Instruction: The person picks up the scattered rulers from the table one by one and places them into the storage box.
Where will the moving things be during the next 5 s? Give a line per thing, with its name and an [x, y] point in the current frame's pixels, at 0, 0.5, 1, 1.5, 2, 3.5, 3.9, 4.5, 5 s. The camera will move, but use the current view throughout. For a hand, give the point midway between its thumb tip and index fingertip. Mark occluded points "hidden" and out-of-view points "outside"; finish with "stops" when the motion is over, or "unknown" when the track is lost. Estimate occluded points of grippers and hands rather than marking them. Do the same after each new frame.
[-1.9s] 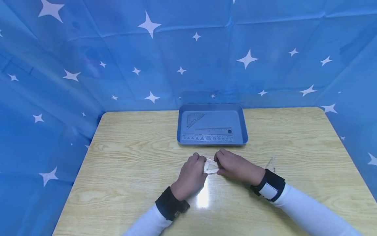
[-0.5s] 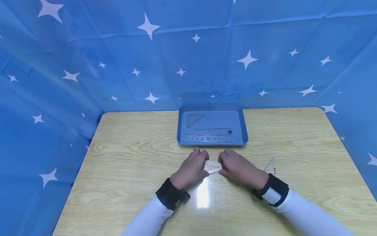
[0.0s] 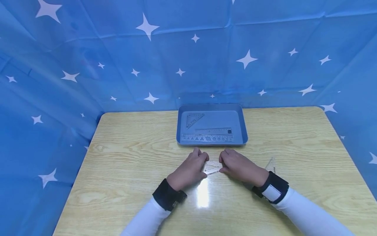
right hand: [220, 166] [222, 165] [222, 165] [223, 165] [221, 166] [211, 165] stops

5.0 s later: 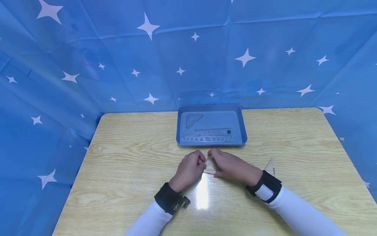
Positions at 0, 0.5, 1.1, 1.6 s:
clear triangular set square: [210, 166] [208, 165] [205, 154] [205, 138]
left hand: [204, 162] [199, 162] [199, 150] [200, 138]
right hand: [210, 165] [214, 164] [214, 151] [213, 137]

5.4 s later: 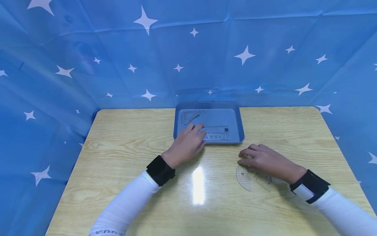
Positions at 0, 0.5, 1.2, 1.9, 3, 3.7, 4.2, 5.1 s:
clear semicircular protractor: [244, 177] [244, 177] [244, 177] [225, 173] [212, 167] stops
left hand: [204, 138] [207, 153] [213, 171] [213, 170] [206, 167] stops
right hand: [241, 165] [241, 169] [241, 170] [228, 169] [217, 166] stops

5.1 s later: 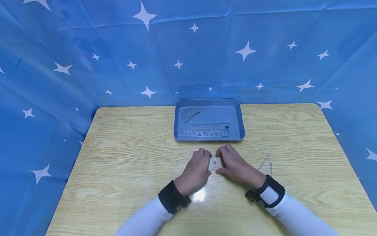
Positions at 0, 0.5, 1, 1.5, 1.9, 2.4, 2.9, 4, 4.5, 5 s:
clear semicircular protractor: [214, 164] [214, 163] [213, 160] [209, 149] [206, 132] [202, 122] [200, 117] [195, 114] stops
left hand: [208, 164] [209, 162] [207, 157] [202, 147] [201, 133] [198, 124] [197, 117] [192, 112] stops
right hand: [216, 163] [216, 163] [217, 160] [214, 149] [211, 134] [205, 123] [202, 117] [225, 114] [244, 125] [253, 138]

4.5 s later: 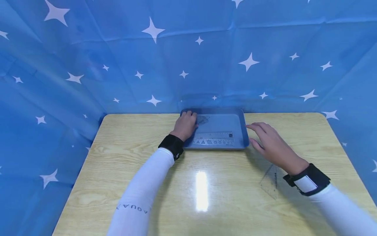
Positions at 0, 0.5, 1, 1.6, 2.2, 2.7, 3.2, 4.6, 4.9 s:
clear set square with black lettering: [270, 182] [270, 182] [270, 182] [274, 183] [265, 182] [250, 181] [236, 177] [229, 172] [230, 171]
left hand: [196, 121] [197, 121] [198, 121] [212, 131] [221, 149] [220, 166] [223, 173] [219, 173] [219, 173]
right hand: [247, 132] [257, 146] [264, 156] [274, 170] [263, 174] [250, 174] [238, 174] [232, 171] [232, 172]

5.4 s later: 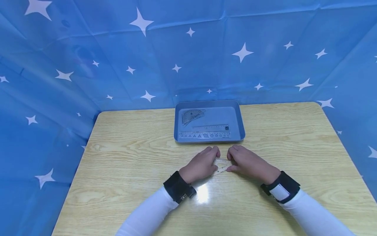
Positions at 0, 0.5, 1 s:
clear set square with black lettering: [221, 165] [217, 164] [213, 151]
left hand: [216, 161] [214, 157] [208, 145]
right hand: [228, 164] [226, 160] [223, 146]

